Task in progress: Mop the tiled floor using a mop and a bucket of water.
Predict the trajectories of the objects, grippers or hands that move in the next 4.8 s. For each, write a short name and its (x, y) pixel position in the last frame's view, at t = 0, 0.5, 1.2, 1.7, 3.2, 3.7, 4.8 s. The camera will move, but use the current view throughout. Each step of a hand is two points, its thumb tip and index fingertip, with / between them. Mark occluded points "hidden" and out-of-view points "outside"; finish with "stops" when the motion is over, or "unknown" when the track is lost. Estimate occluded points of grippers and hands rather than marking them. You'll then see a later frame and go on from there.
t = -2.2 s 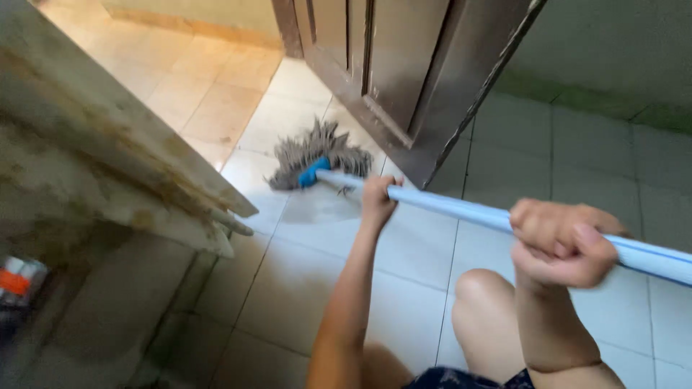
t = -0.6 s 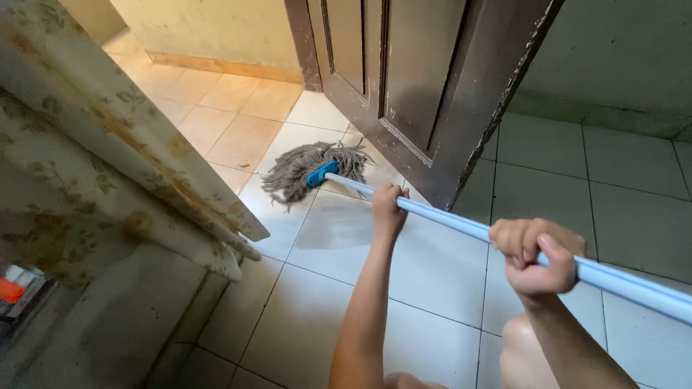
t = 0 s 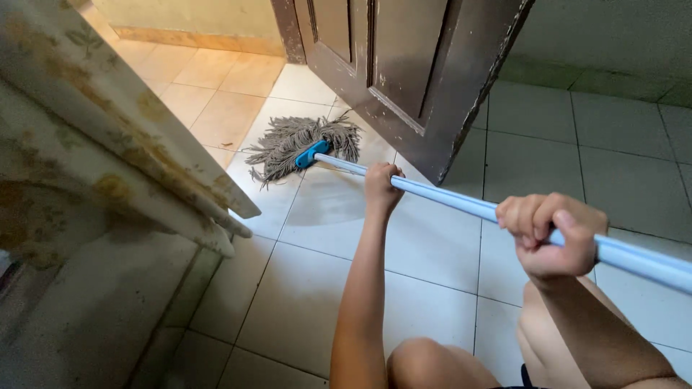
string mop with light blue handle: (409, 186) (431, 202) (386, 132) (394, 150) (399, 184) (433, 180) (408, 172)
left hand: (401, 171)/(396, 178) (426, 193)/(420, 198) (385, 189)/(359, 173) (400, 169)/(376, 135) (388, 168)/(378, 181) (433, 183)/(420, 186) (399, 158)/(398, 171)

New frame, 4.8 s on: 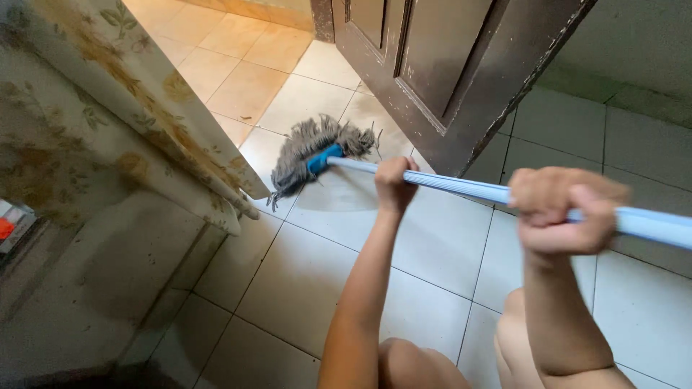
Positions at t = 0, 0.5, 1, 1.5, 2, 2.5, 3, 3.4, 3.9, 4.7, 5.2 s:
string mop with light blue handle: (422, 179) (427, 175) (401, 179) (461, 208) (413, 196) (456, 147) (406, 63) (396, 55) outside hidden outside
left hand: (416, 160)/(412, 173) (414, 158)/(409, 177) (397, 162)/(394, 174) (451, 190)/(442, 208) (411, 172)/(401, 183) (448, 123)/(435, 145) (395, 77)/(393, 96) (392, 81)/(387, 99) (485, 27)/(459, 23) outside (646, 192)/(621, 192)
right hand: (597, 187)/(568, 217) (616, 139)/(610, 175) (581, 154)/(556, 198) outside (582, 210)/(554, 238) unknown

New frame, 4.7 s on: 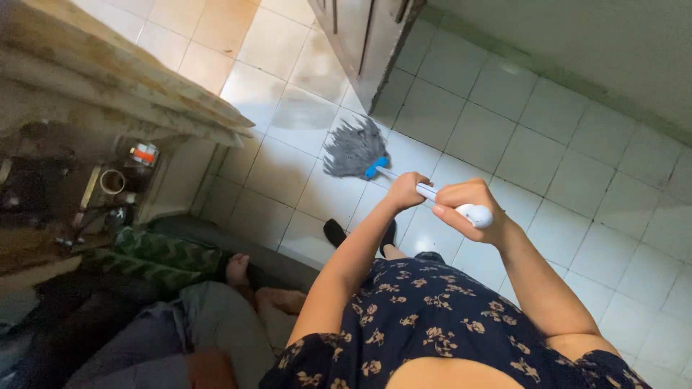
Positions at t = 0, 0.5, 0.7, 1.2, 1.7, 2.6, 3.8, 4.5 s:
string mop with light blue handle: (419, 189) (372, 159) (360, 163) (444, 216) (534, 260) outside outside outside
left hand: (429, 187)/(421, 187) (380, 163)/(376, 162) (359, 167)/(362, 158) (437, 223)/(436, 218) (509, 273)/(523, 254) (644, 297)/(646, 295) outside outside
right hand: (437, 210)/(456, 217) (388, 200)/(392, 201) (374, 201)/(376, 204) (465, 246)/(472, 256) (505, 281)/(509, 284) outside outside outside

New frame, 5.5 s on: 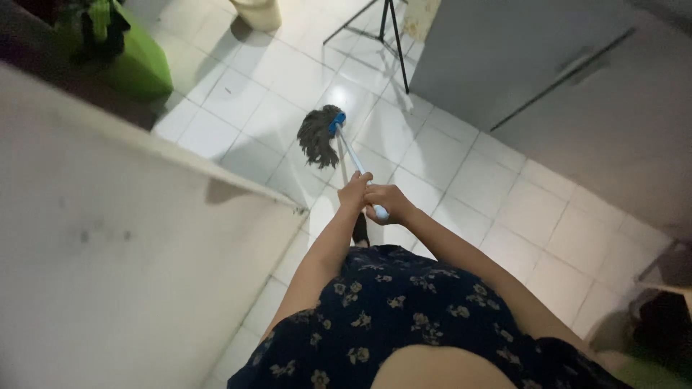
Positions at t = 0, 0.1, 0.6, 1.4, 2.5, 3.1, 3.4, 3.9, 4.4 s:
string mop with light blue handle: (360, 170) (356, 157) (336, 75) outside outside outside outside outside outside
left hand: (372, 186)/(371, 180) (369, 173)/(369, 167) (352, 102)/(351, 95) outside outside outside outside outside outside
right hand: (369, 206)/(365, 203) (367, 188)/(365, 185) (354, 97)/(351, 95) outside outside outside outside outside outside

